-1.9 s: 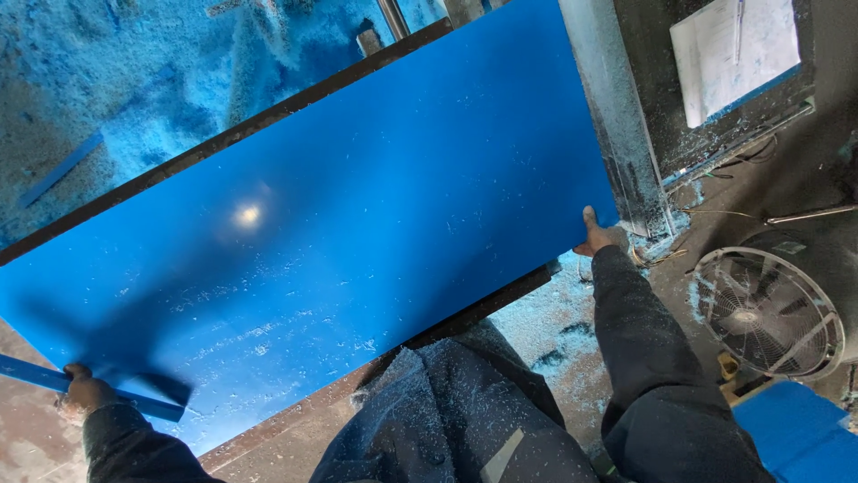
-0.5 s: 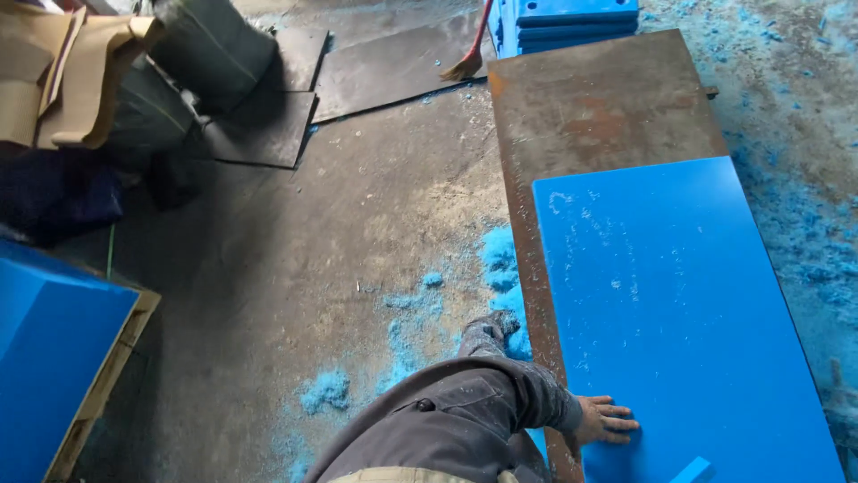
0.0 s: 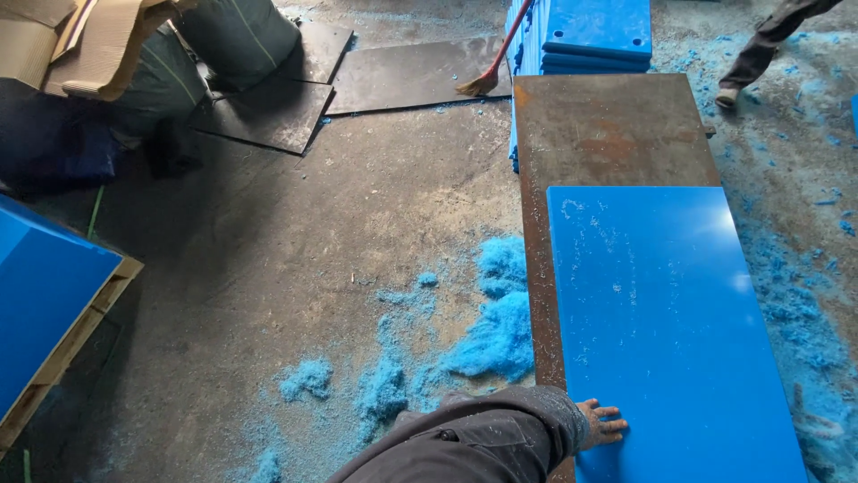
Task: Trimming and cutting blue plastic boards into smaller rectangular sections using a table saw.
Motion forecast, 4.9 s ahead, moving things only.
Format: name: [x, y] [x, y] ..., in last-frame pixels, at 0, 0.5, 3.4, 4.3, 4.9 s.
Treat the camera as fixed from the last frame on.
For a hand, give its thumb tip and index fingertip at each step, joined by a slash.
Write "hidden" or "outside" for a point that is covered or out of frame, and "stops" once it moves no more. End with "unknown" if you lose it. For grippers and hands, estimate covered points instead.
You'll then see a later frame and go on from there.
blue plastic push stick: [628, 468] [594, 417] hidden [482, 93] [438, 56]
left hand: [575, 448]/[622, 445] [565, 461]/[609, 449] [375, 216]/[370, 229] [380, 42]/[382, 62] outside

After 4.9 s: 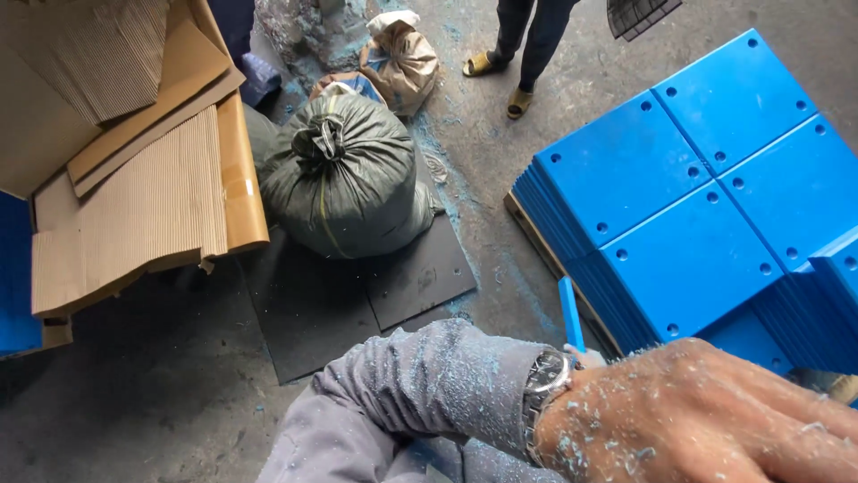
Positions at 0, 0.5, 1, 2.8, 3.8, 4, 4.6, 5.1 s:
blue plastic push stick: [571, 319] [552, 282] [580, 280] [408, 206] [184, 482] outside outside outside
left hand: outside [732, 336]/[831, 298] [735, 255]/[767, 241] unknown
right hand: [564, 341]/[568, 357] [555, 283]/[560, 297] [554, 288]/[561, 301] [422, 229]/[433, 228] [206, 468]/[209, 459] outside outside outside

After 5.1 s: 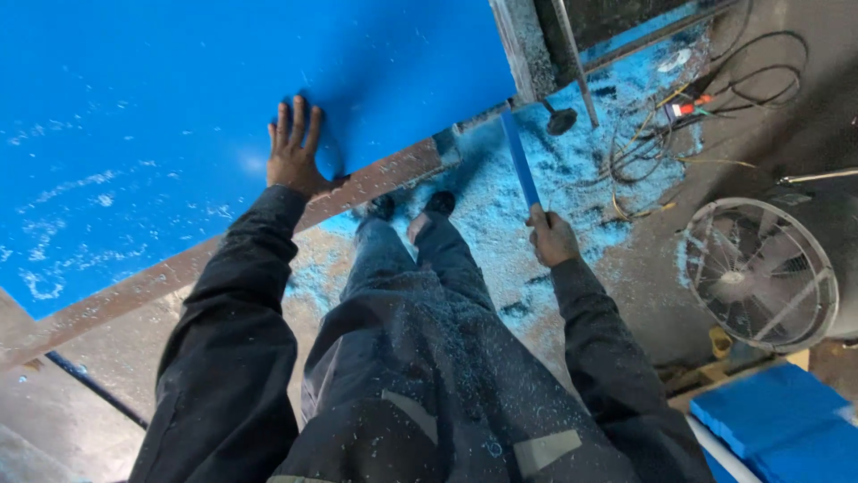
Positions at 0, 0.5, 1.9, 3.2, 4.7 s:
large blue plastic board: [228, 87] [262, 90] [183, 52] [193, 48] [220, 77]
blue plastic push stick: [523, 172] [529, 151] [535, 146] [532, 140] [526, 119]
rusty metal sliding saw table: [174, 271] [189, 275] [181, 265] [173, 257] [173, 251]
left hand: [348, 185]/[318, 110] [346, 187]/[316, 109] [356, 176]/[320, 102] [353, 172]/[316, 92] [339, 156]/[299, 73]
right hand: [536, 210]/[529, 223] [546, 186]/[541, 205] [546, 181]/[542, 200] [542, 178]/[539, 199] [536, 164]/[533, 182]

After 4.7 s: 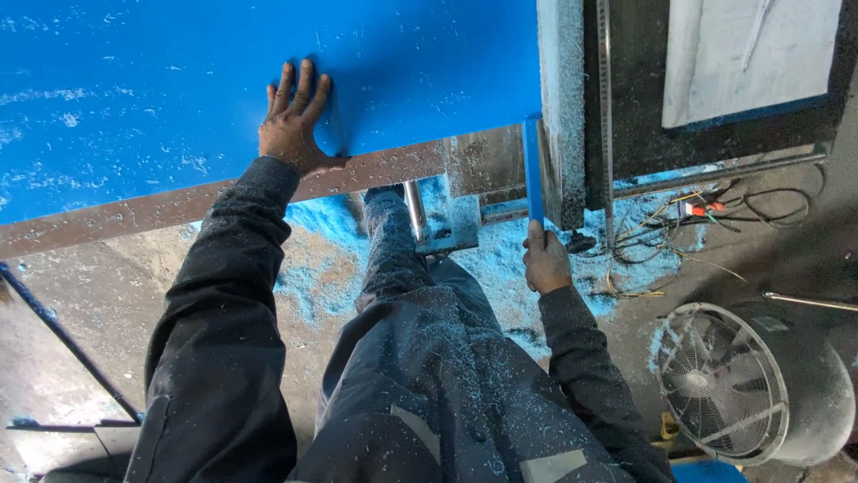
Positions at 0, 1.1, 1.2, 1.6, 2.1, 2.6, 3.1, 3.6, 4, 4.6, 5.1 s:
large blue plastic board: [248, 60] [227, 59] [223, 59] [223, 53] [219, 44] [216, 28] [211, 24] [212, 15] [206, 10] outside outside
blue plastic push stick: [534, 182] [528, 173] [528, 171] [530, 166] [533, 140] [539, 118] [541, 107] [544, 102] [547, 91] [551, 72] [553, 22]
rusty metal sliding saw table: [141, 215] [132, 198] [134, 194] [131, 185] [141, 163] [137, 133] [139, 127] [127, 120] [127, 112] [126, 101] [103, 113]
left hand: [344, 165]/[328, 77] [339, 153]/[322, 58] [338, 151]/[322, 55] [337, 146]/[321, 47] [333, 118]/[316, 17] [335, 95]/outside [332, 84]/outside [336, 78]/outside [333, 69]/outside [331, 57]/outside [330, 55]/outside
right hand: [533, 227]/[526, 243] [530, 216]/[522, 230] [530, 214]/[524, 231] [531, 211]/[523, 227] [531, 187]/[524, 208] [535, 166]/[530, 191] [536, 159]/[530, 185] [539, 151]/[534, 179] [541, 143]/[534, 172] [547, 131]/[539, 156] [551, 69]/[544, 104]

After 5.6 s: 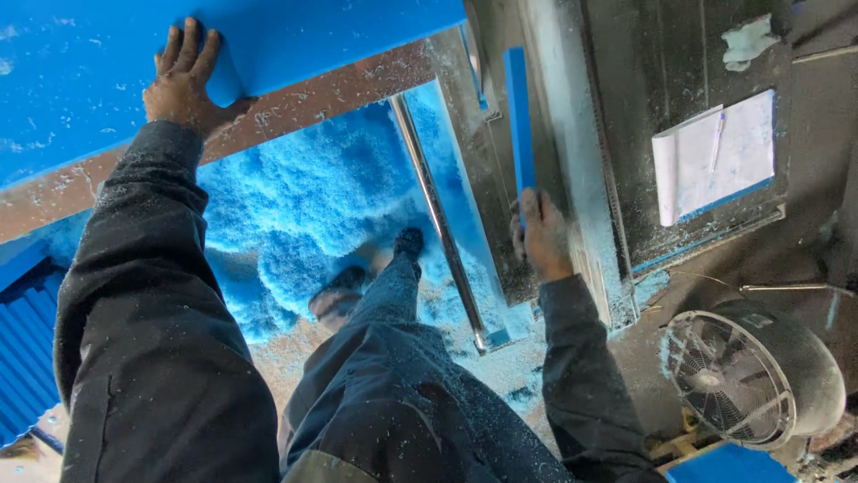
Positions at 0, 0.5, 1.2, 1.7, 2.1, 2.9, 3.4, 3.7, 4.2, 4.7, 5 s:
large blue plastic board: [147, 47] [45, 55] [197, 60] [210, 38] [213, 54] [231, 147] [235, 193] [271, 209] [282, 229] [304, 230] [318, 232]
blue plastic push stick: [520, 134] [277, 149] [213, 103] [213, 103] [213, 103] [270, 262] [426, 263] [504, 235] [551, 244] [585, 243] [574, 298]
rusty metal sliding saw table: [67, 190] outside outside outside outside outside outside outside outside outside outside
left hand: [253, 107]/[219, 32] [228, 126]/[203, 76] outside outside outside [73, 31]/outside [83, 163]/[22, 143] outside outside [15, 320]/[24, 331] [8, 319]/[19, 329]
right hand: [526, 192]/[516, 206] [292, 197]/[309, 190] [279, 187]/[299, 197] [261, 187]/[289, 190] [247, 203]/[271, 207] [291, 282]/[302, 251] [432, 298]/[463, 262] [495, 279]/[555, 231] [531, 289]/[594, 248] [553, 270]/[580, 278] [545, 304]/[560, 300]

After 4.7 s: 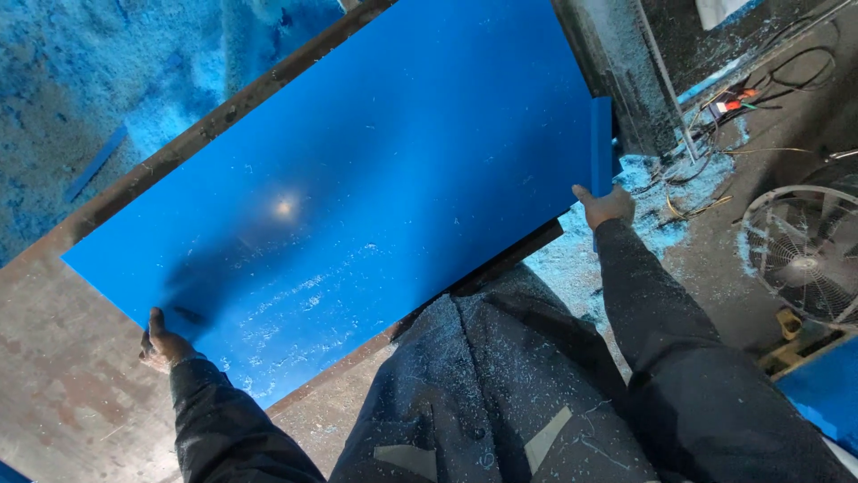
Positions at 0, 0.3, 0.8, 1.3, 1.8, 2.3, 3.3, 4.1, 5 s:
large blue plastic board: [355, 195] [358, 193] [360, 189] [359, 186] [366, 169] [330, 158] [348, 176] [317, 170] [345, 180]
blue plastic push stick: [601, 161] [596, 212] [583, 233] [578, 234] [584, 232] [592, 242] [602, 190] [605, 188] [604, 176]
rusty metal sliding saw table: [80, 376] [80, 376] [80, 376] [80, 376] [80, 376] [80, 376] [320, 384] [309, 375] [323, 361]
left hand: [154, 307]/[159, 314] [150, 306]/[156, 313] [156, 307]/[165, 318] [150, 309]/[156, 313] [164, 285]/[147, 306] [378, 214]/[321, 188] [431, 251]/[395, 190] [430, 245]/[395, 187] [432, 240]/[395, 176]
right hand: [575, 190]/[599, 193] [572, 221]/[583, 215] [561, 239]/[567, 226] [562, 241]/[565, 226] [565, 237]/[565, 227] [582, 263]/[567, 267] [613, 228]/[624, 218] [619, 228]/[634, 214] [618, 222]/[636, 208]

